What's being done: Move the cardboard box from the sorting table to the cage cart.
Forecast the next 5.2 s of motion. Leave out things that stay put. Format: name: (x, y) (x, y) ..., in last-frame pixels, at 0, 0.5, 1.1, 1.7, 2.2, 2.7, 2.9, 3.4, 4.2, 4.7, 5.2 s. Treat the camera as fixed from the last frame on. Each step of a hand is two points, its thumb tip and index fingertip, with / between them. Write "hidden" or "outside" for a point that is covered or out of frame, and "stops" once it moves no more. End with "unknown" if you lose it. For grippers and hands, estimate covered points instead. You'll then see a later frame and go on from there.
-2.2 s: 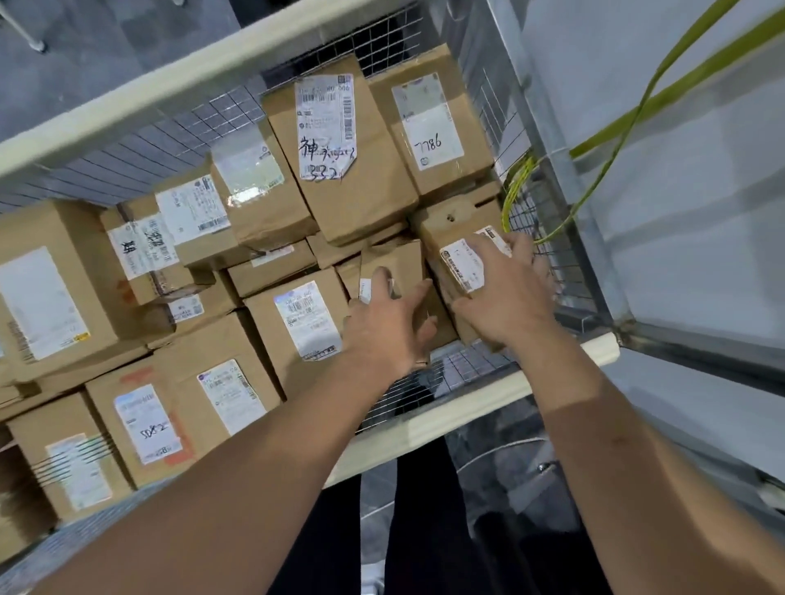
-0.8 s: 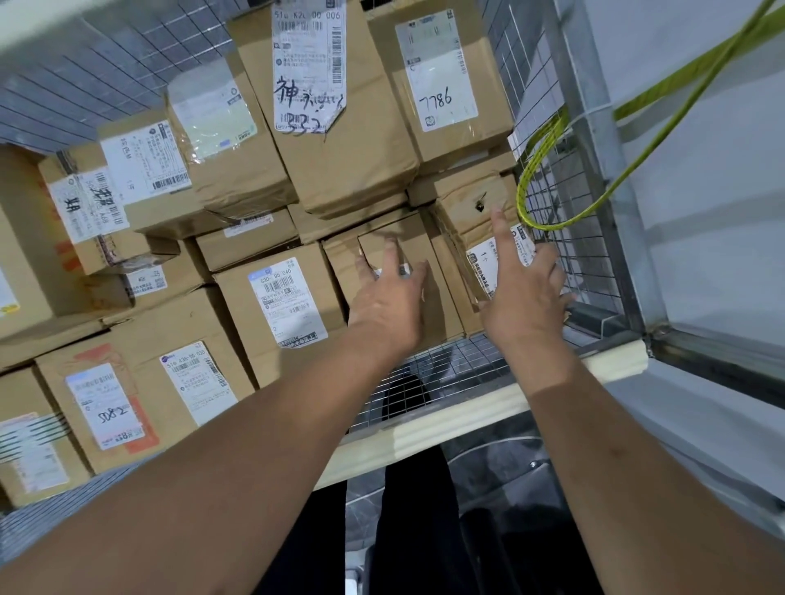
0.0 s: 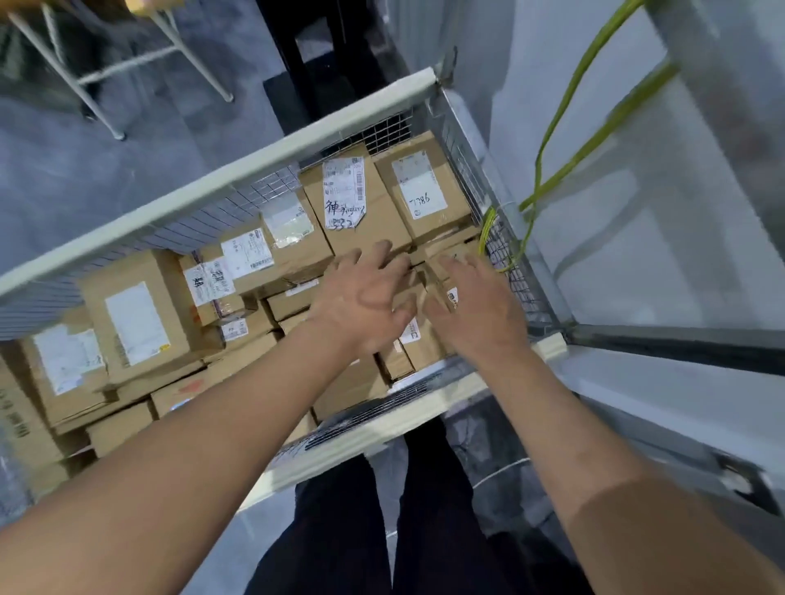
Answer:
left hand: (413, 293)/(401, 263) (401, 364)/(439, 259) unknown
right hand: (426, 295)/(440, 255) (441, 373)/(506, 283) unknown

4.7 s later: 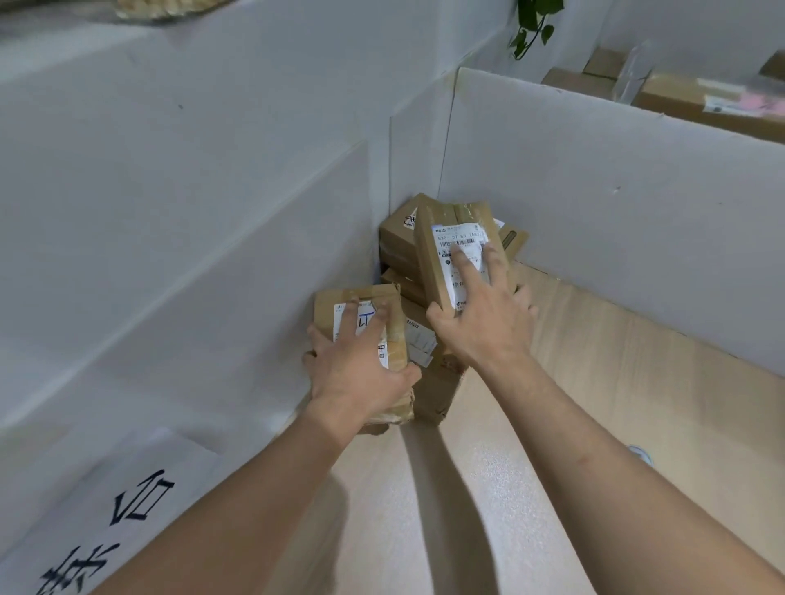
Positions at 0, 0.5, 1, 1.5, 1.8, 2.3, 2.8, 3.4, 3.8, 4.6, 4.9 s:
cardboard box with blue handwriting: (362, 347) (340, 376) outside hidden hidden hidden hidden hidden hidden outside outside
narrow cardboard box with barcode label: (461, 264) (503, 333) (516, 582) outside hidden hidden hidden hidden hidden outside outside
left hand: (414, 368)/(384, 304) (415, 430)/(375, 319) outside unknown
right hand: (432, 304)/(460, 247) (462, 403)/(508, 312) outside unknown

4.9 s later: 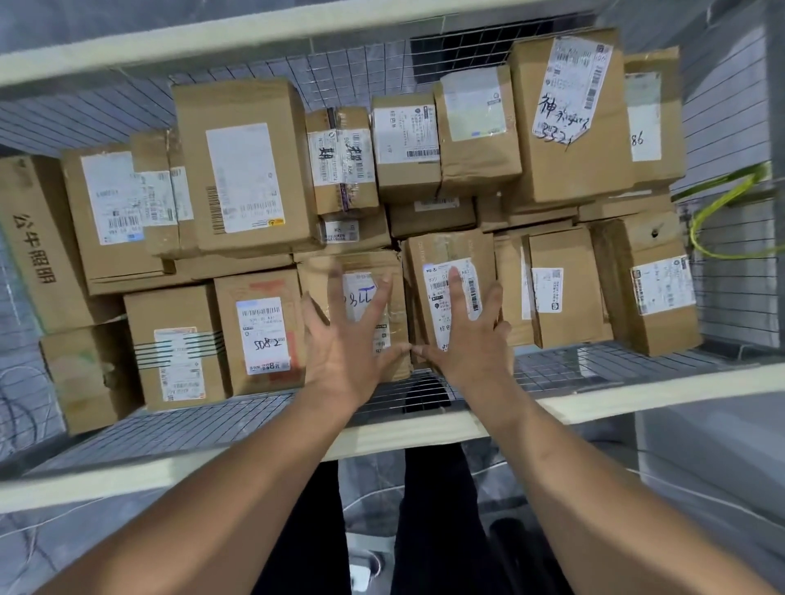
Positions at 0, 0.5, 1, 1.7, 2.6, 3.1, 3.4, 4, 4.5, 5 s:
cardboard box with blue handwriting: (356, 313) (362, 315) (356, 336) stops
left hand: (407, 337)/(386, 273) (412, 334)/(396, 269) (387, 350)/(390, 287) unknown
right hand: (414, 345)/(459, 268) (425, 319)/(453, 267) (425, 330)/(439, 283) unknown

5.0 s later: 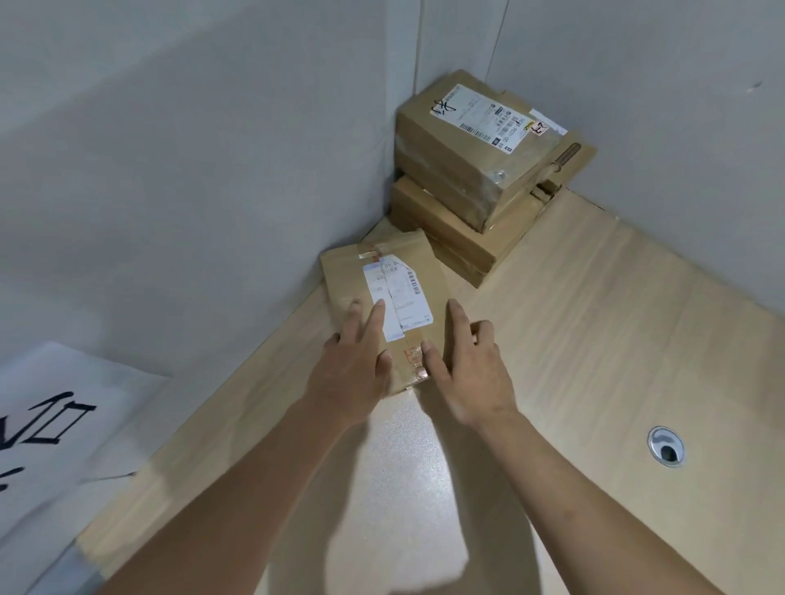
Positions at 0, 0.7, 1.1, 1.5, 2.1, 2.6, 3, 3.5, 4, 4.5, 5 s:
wide flat cardboard box with taped seam: (388, 307) (368, 357) (296, 565) hidden hidden hidden hidden hidden hidden outside outside
left hand: (388, 348)/(377, 301) (361, 434)/(348, 368) outside unknown
right hand: (428, 339)/(453, 299) (390, 429)/(392, 375) outside unknown

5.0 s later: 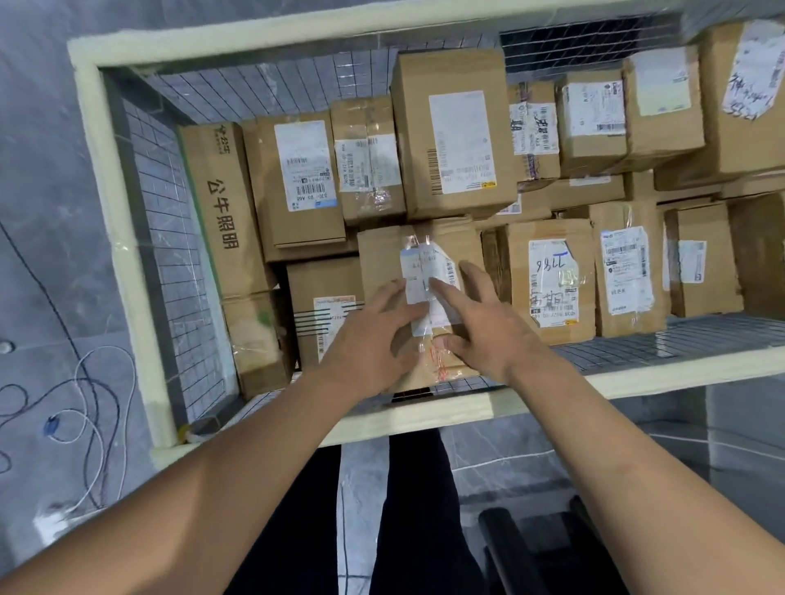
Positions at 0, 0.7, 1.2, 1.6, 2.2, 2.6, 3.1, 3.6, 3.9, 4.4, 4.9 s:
left hand: (417, 355)/(426, 303) (399, 350)/(415, 276) (409, 343)/(426, 275) (414, 317)/(421, 274) (528, 330)/(545, 242) unknown
right hand: (445, 337)/(434, 278) (456, 347)/(436, 270) (454, 337)/(436, 265) (444, 309)/(453, 263) (556, 339)/(578, 270) unknown

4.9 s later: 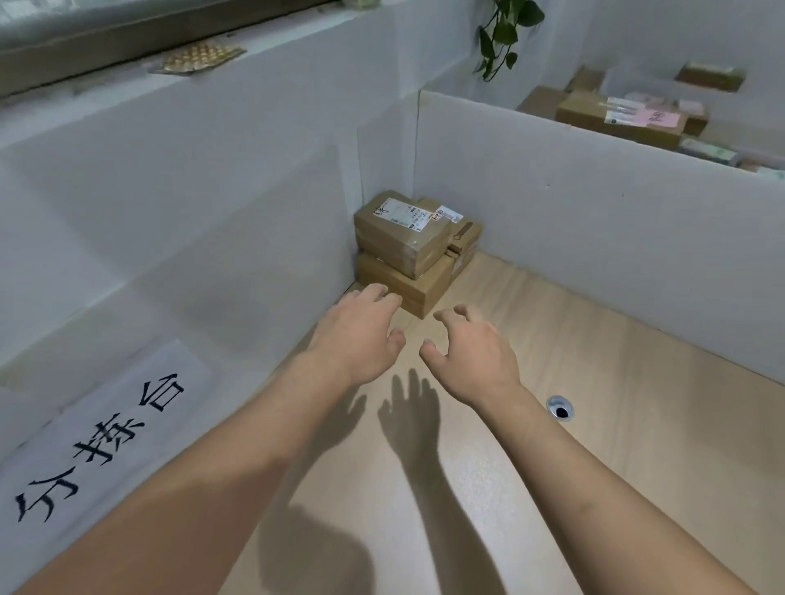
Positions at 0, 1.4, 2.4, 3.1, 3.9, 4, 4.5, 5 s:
taped cardboard box with red-numbered sticker: (402, 229) (392, 251) (370, 278) (368, 279) (354, 309) (352, 312) (347, 320) (297, 380)
flat cardboard box with circled handwriting: (407, 283) (407, 283) (407, 283) (416, 271) (424, 312) (423, 316) (428, 318) (415, 357)
left hand: (399, 329)/(394, 302) (383, 263)/(362, 230) (350, 288)/(341, 254) (345, 287)/(337, 255) (332, 323)/(325, 286) (331, 326)/(325, 290) (318, 342)/(315, 297) (259, 459)/(226, 386)
right hand: (428, 340)/(438, 318) (414, 256)/(417, 254) (411, 306)/(413, 281) (395, 295)/(418, 259) (392, 333)/(431, 298) (391, 335)/(428, 302) (385, 340)/(430, 302) (362, 426)/(418, 344)

